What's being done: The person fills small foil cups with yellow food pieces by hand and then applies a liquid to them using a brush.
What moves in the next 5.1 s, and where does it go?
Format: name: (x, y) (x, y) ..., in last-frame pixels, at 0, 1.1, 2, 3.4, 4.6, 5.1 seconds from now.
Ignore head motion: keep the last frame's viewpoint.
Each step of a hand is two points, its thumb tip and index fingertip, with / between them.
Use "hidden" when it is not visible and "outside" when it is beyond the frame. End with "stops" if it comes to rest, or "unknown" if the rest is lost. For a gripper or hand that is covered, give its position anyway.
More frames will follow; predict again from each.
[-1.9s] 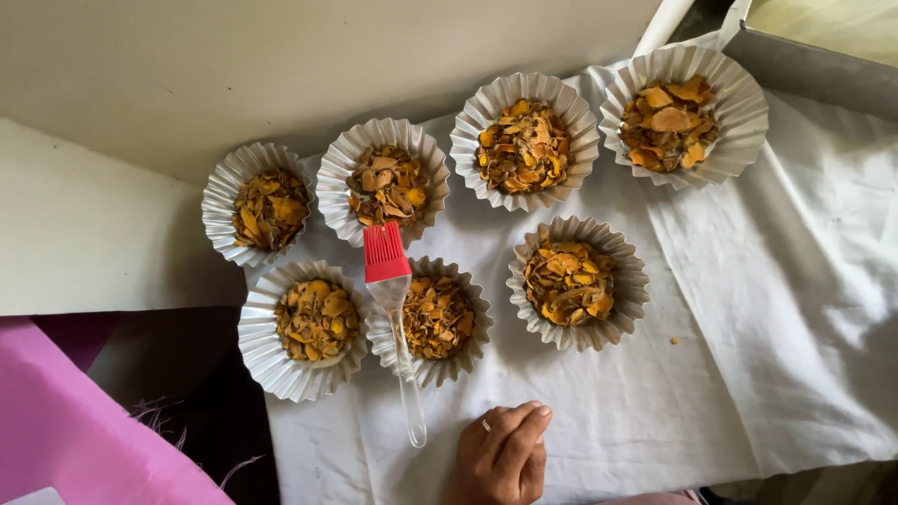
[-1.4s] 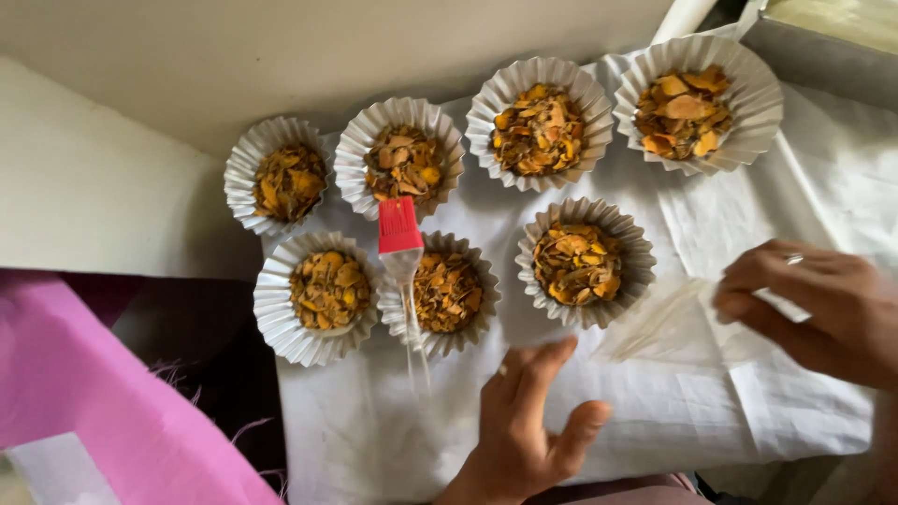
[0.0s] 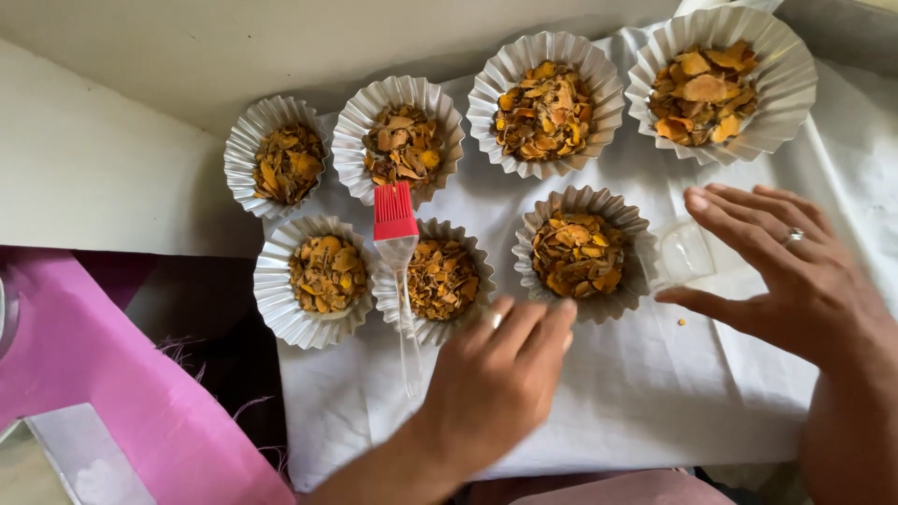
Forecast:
clear plastic pouch: (683, 255) (675, 250) (659, 255) (651, 265) (708, 244) (685, 249)
bunch of dried yellow slices: (578, 254) (594, 255) (600, 247) (593, 256) (609, 263) (606, 251)
left hand: (565, 328)/(568, 301) (586, 266)/(587, 243) (606, 267)/(601, 248) (593, 268)/(587, 262) (581, 270)/(600, 237) (570, 248)/(578, 256)
right hand: (667, 303)/(696, 204) (633, 291)/(677, 206) (606, 294)/(645, 218) (596, 311)/(647, 228) (650, 280)/(741, 190) (639, 290)/(704, 191)

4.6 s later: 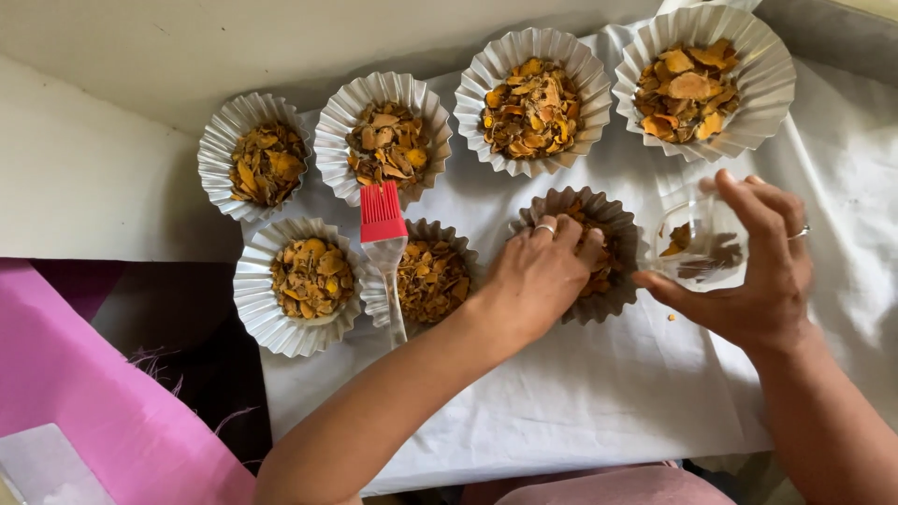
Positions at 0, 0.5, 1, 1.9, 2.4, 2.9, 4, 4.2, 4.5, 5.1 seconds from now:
clear plastic pouch: (696, 238) (673, 244) (654, 256) (649, 260) (647, 261) (649, 266) (656, 263) (676, 255) stops
bunch of dried yellow slices: (598, 258) (595, 247) (589, 251) (595, 259) (600, 256) (583, 255) (576, 257) (591, 252) (604, 252) (609, 255)
left hand: (570, 266)/(588, 232) (559, 244)/(566, 252) (604, 255)/(600, 231) (581, 278)/(594, 208) (597, 266)/(604, 244) (615, 317)/(610, 258) (584, 286)/(600, 246) (558, 271)/(585, 231) (573, 246)/(580, 249) (578, 251)/(588, 252)
right hand: (639, 274)/(728, 185) (627, 284)/(692, 186) (605, 297)/(659, 209) (601, 299)/(653, 220) (600, 305)/(652, 225) (604, 309)/(659, 225) (612, 306)/(673, 219) (623, 296)/(693, 202) (627, 291)/(698, 198) (628, 290)/(691, 196)

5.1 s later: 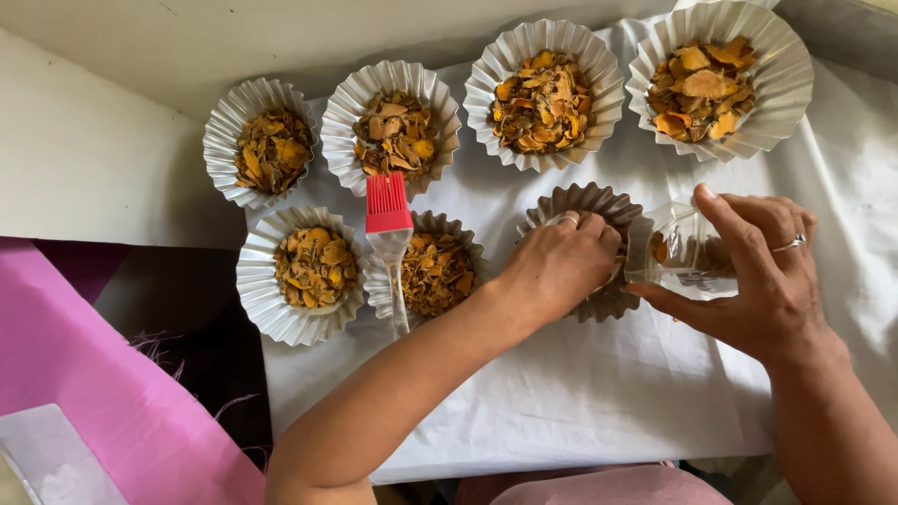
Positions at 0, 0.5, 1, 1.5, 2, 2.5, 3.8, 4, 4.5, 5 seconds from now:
clear plastic pouch: (683, 251) (678, 253) (664, 256) (646, 262) (642, 259) (646, 262) (650, 275) (657, 272) (660, 266) (646, 239)
bunch of dried yellow slices: (615, 255) (591, 247) (598, 247) (593, 253) (608, 258) (634, 261) (654, 276) (665, 275) (671, 268) (668, 235)
left hand: (583, 250)/(594, 251) (572, 256)/(583, 225) (608, 259)/(588, 258) (593, 262)/(572, 260) (606, 240)/(595, 250) (626, 230)/(609, 219) (623, 272)/(624, 267) (624, 287)/(623, 274) (631, 269)/(629, 262) (593, 253)/(623, 218)
right hand: (633, 290)/(701, 197) (630, 292)/(684, 203) (617, 292)/(665, 214) (606, 298)/(652, 219) (600, 302)/(649, 217) (601, 297)/(655, 211) (595, 315)/(652, 235) (603, 329)/(669, 230) (618, 305)/(679, 220) (652, 288)/(739, 160)

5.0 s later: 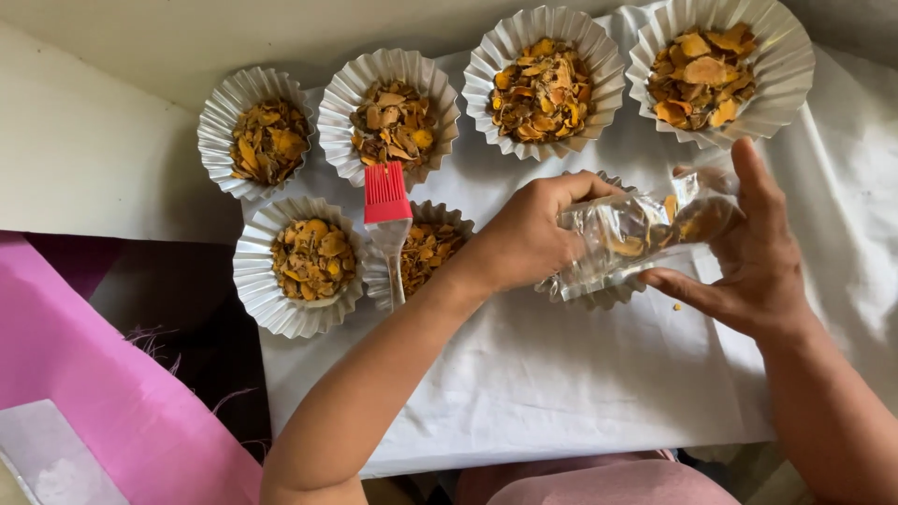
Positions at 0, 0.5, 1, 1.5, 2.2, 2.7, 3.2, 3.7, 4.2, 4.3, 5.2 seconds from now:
clear plastic pouch: (648, 229) (649, 227) (652, 228) (642, 227) (669, 236) (727, 204) (693, 224) (685, 225) (664, 231) (662, 232) (658, 243)
bunch of dried yellow slices: (671, 224) (668, 223) (666, 224) (661, 219) (693, 229) (733, 215) (715, 228) (719, 225) (695, 231) (690, 232) (672, 243)
left hand: (596, 243)/(625, 208) (610, 233)/(585, 239) (611, 225)/(571, 241) (605, 239)/(568, 237) (664, 267)/(657, 221) (562, 230)/(581, 207) (550, 243)/(574, 224) (565, 231)/(581, 205) (586, 233)/(570, 218) (594, 238)/(583, 223) (613, 256)/(624, 249)
right hand: (654, 279)/(743, 148) (641, 286)/(760, 148) (725, 226)/(738, 214) (718, 218)/(722, 218) (627, 286)/(757, 175) (683, 293)/(775, 152) (657, 273)/(730, 185) (654, 266)/(723, 192) (627, 271)/(700, 199) (624, 271)/(696, 198) (608, 294)/(682, 200)

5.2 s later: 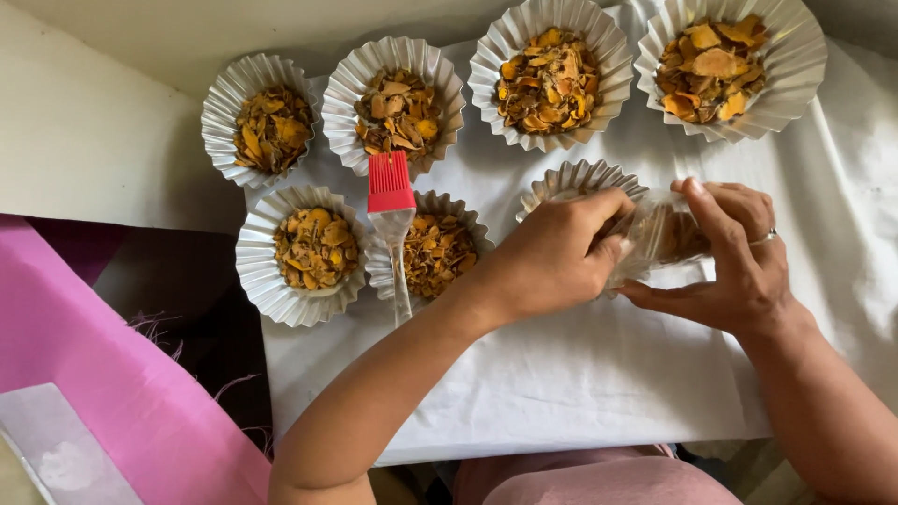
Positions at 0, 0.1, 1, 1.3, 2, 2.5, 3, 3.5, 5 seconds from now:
clear plastic pouch: (665, 234) (662, 253) (729, 200) (721, 201) (691, 210) (662, 225) (660, 223) (658, 220) (663, 225)
bunch of dried yellow slices: (679, 234) (676, 252) (737, 202) (735, 201) (703, 208) (676, 225) (670, 223) (670, 221) (677, 227)
left hand: (619, 245)/(631, 239) (608, 255)/(618, 246) (559, 259)/(582, 240) (565, 236)/(577, 243) (545, 215)/(572, 219) (564, 231)/(587, 233) (610, 244)/(603, 223) (605, 232)/(616, 213) (627, 246)/(615, 217)
right hand: (613, 285)/(690, 189) (614, 295)/(682, 213) (679, 239)/(780, 144) (674, 237)/(761, 148) (650, 247)/(714, 169) (626, 254)/(684, 188) (622, 251)/(677, 186) (618, 259)/(672, 183) (621, 274)/(687, 192)

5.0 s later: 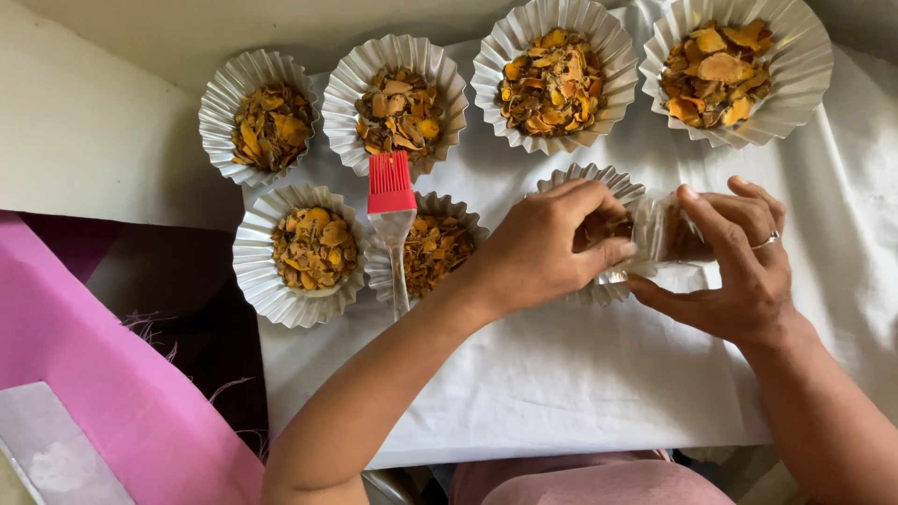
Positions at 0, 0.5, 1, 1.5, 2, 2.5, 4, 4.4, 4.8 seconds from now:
clear plastic pouch: (665, 231) (671, 242) (676, 256) (666, 271) (692, 263) (726, 231) (698, 229) (692, 231) (691, 232)
bunch of dried yellow slices: (679, 233) (679, 241) (693, 253) (684, 269) (704, 259) (714, 231) (684, 233) (680, 235) (674, 240)
left hand: (629, 253)/(617, 222) (648, 258)/(646, 218) (666, 248)/(656, 242) (664, 254)/(656, 243) (687, 281)/(674, 231) (582, 250)/(588, 258) (563, 228)/(587, 225) (671, 228)/(679, 204) (635, 245)/(687, 210)
right hand: (622, 279)/(691, 199) (624, 277)/(696, 199) (622, 298)/(711, 191) (612, 306)/(694, 211) (638, 286)/(722, 203) (669, 261)/(769, 183) (649, 258)/(733, 178) (642, 260)/(706, 180) (643, 265)/(706, 180)

